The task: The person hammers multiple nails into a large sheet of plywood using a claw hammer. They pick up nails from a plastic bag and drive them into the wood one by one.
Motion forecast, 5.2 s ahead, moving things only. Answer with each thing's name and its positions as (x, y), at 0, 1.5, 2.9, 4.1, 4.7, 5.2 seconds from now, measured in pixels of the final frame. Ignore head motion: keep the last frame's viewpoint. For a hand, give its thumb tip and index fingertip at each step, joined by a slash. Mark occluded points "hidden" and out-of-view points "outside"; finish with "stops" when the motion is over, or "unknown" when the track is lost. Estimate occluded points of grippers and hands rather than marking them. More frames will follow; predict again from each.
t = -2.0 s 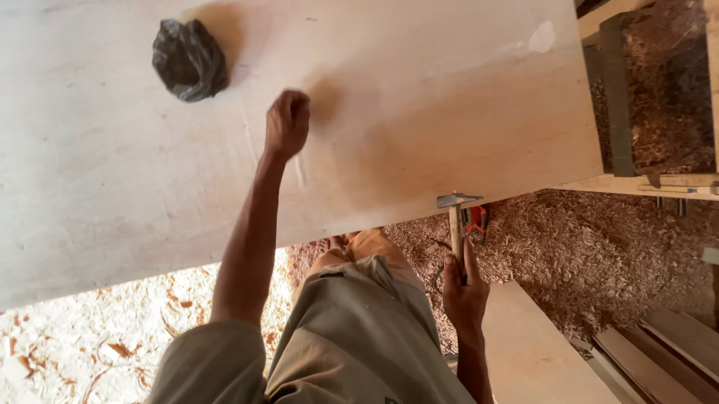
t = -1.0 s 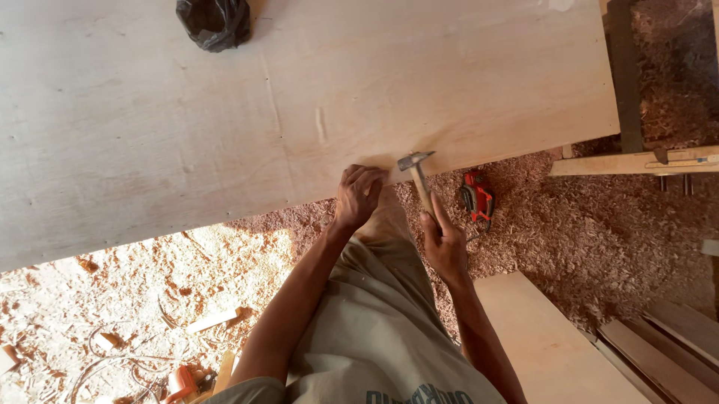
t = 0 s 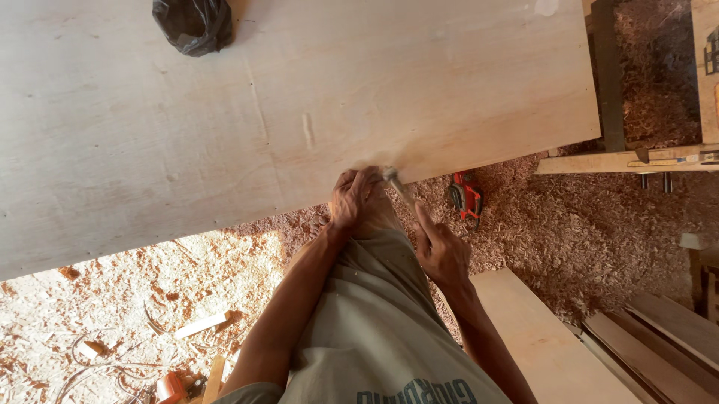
claw hammer with wooden handle: (404, 195) (400, 193) (446, 179) (443, 183) (450, 207) (462, 207)
small metal nail: hidden hidden hidden (391, 146) (406, 166) (410, 173)
left hand: (379, 183)/(375, 169) (370, 174)/(373, 155) outside (388, 145)/(392, 143) (408, 162)/(410, 163) (413, 174)/(415, 172)
right hand: (417, 228)/(422, 203) (415, 227)/(416, 202) (443, 207)/(458, 185) (436, 212)/(454, 193) (439, 233)/(458, 219) (447, 231)/(468, 218)

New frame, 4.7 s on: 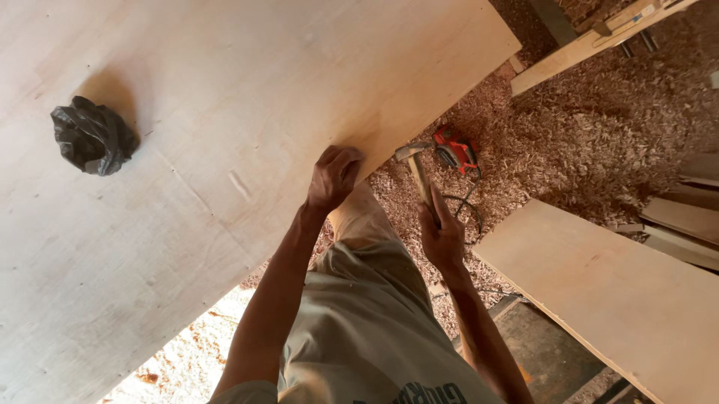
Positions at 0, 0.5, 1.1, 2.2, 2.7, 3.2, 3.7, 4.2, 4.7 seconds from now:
claw hammer with wooden handle: (420, 177) (429, 172) (439, 173) (409, 190) (400, 194) (394, 198) (392, 182) stops
small metal nail: (358, 163) (362, 169) (363, 170) (378, 167) (372, 168) hidden hidden hidden hidden
left hand: (358, 159)/(360, 158) (366, 169)/(365, 166) (362, 172)/(365, 171) (374, 169)/(370, 159) (372, 170)/(368, 159) (360, 162)/(364, 143) (361, 159)/(364, 148) (361, 159)/(366, 142) (363, 158)/(368, 137)
right hand: (422, 207)/(434, 183) (427, 202)/(442, 179) (436, 203)/(450, 180) (416, 218)/(424, 194) (408, 218)/(413, 195) (405, 221)/(410, 199) (406, 210)/(409, 185) (406, 214)/(409, 193) (402, 216)/(404, 191)

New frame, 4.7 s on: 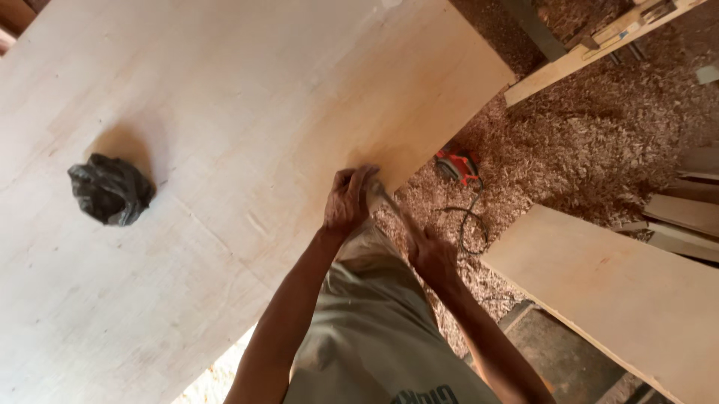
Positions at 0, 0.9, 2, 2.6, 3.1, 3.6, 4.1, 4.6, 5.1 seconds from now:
claw hammer with wooden handle: (393, 206) (429, 222) (437, 240) (449, 244) (444, 245) (442, 241) (445, 244) (448, 238) (486, 203)
small metal nail: hidden hidden hidden hidden (231, 135) (231, 135) (233, 129) (313, 162) (393, 152)
left hand: (366, 185)/(369, 166) (182, 171)/(165, 164) (109, 180)/(109, 178) (170, 135)/(169, 135) (208, 118)/(210, 115) (73, 190)/(80, 186) (229, 129)/(228, 129) (308, 163)/(312, 158) (393, 154)/(394, 149)
right hand: (409, 237)/(408, 212) (424, 245)/(430, 248) (436, 263)/(445, 256) (446, 269)/(455, 262) (444, 270)/(453, 266) (445, 264)/(454, 257) (446, 269)/(457, 258) (451, 262)/(457, 257) (493, 227)/(497, 219)

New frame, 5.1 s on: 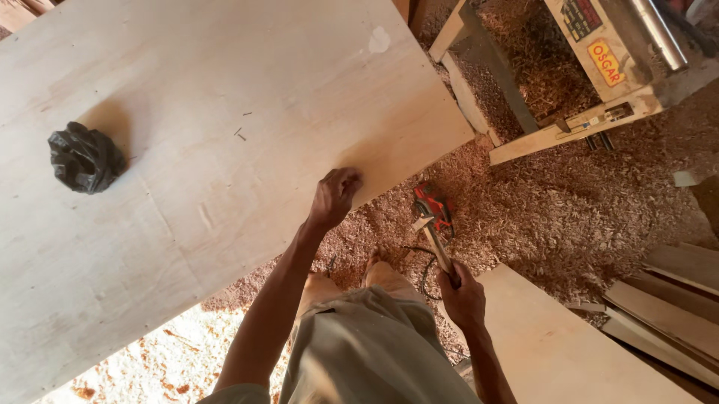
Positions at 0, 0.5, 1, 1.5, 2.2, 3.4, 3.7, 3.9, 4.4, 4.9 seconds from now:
claw hammer with wooden handle: (437, 247) (452, 224) (449, 212) (427, 213) (406, 207) (392, 209) (394, 209) (392, 203) (387, 206) (404, 205)
small metal nail: (358, 180) (365, 189) (368, 191) (370, 191) (376, 189) hidden hidden hidden hidden hidden
left hand: (357, 181)/(359, 176) (364, 186)/(365, 184) (367, 192)/(368, 191) (369, 192)/(370, 188) (372, 192)/(371, 185) (363, 186)/(366, 166) (361, 184)/(366, 165) (363, 184)/(366, 165) (361, 184)/(365, 166) (308, 168)/(308, 161)
right hand: (438, 271)/(445, 265) (449, 249)/(454, 245) (444, 240)/(447, 236) (425, 239)/(431, 228) (414, 234)/(423, 216) (406, 237)/(412, 212) (405, 236)/(413, 211) (406, 235)/(412, 210) (404, 242)/(409, 217) (409, 237)/(416, 212)

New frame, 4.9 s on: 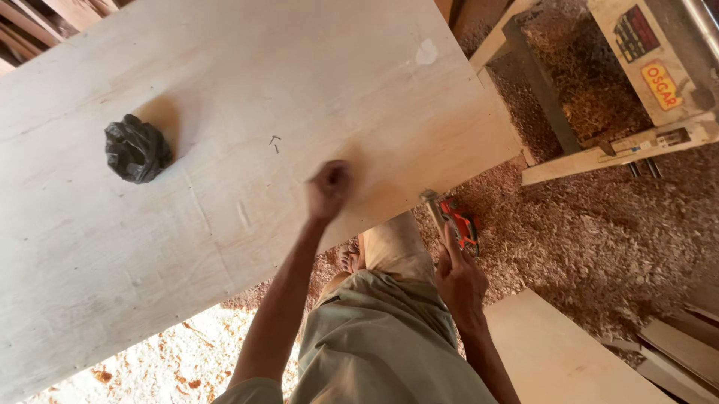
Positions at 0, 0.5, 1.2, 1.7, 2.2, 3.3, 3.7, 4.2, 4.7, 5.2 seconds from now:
claw hammer with wooden handle: (438, 218) (485, 219) (487, 221) (490, 235) (485, 225) (460, 195) (464, 196) (462, 195) (465, 192) (464, 200)
small metal nail: (277, 137) (283, 136) (432, 167) (487, 166) (488, 163) (467, 163) (479, 160) hidden hidden hidden
left hand: (343, 174)/(343, 166) (280, 145)/(275, 149) (401, 171)/(404, 170) (438, 176)/(439, 175) (438, 177)/(440, 175) (436, 179)/(434, 166) (439, 177)/(435, 167) (437, 175)/(436, 155) (422, 167)/(433, 142) (425, 169)/(436, 145)
right hand: (442, 250)/(450, 226) (473, 250)/(493, 229) (474, 250)/(495, 232) (475, 260)/(496, 244) (471, 252)/(493, 236) (460, 228)/(477, 206) (459, 230)/(478, 209) (464, 228)/(482, 204) (465, 222)/(479, 196) (464, 231)/(480, 212)

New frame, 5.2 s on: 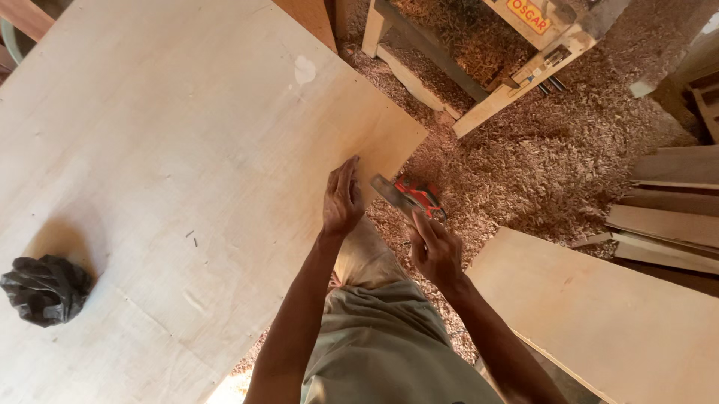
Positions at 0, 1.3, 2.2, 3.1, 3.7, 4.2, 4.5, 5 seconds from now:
claw hammer with wooden handle: (399, 200) (417, 186) (464, 211) (426, 168) (424, 175) (430, 169) (423, 176) (452, 231)
small metal nail: (189, 233) (187, 246) (407, 154) (424, 149) hidden hidden hidden hidden
left hand: (355, 183)/(353, 158) (188, 249)/(184, 251) (387, 159)/(389, 153) (404, 154)/(399, 139) (382, 159)/(378, 131) (376, 160)/(375, 131) (378, 162)/(379, 138) (277, 310)/(270, 284)
right hand: (413, 227)/(417, 206) (417, 215)/(426, 191) (456, 239)/(472, 217) (433, 202)/(443, 178) (433, 200)/(440, 176) (435, 195)/(442, 170) (430, 188)/(437, 167) (451, 249)/(458, 233)

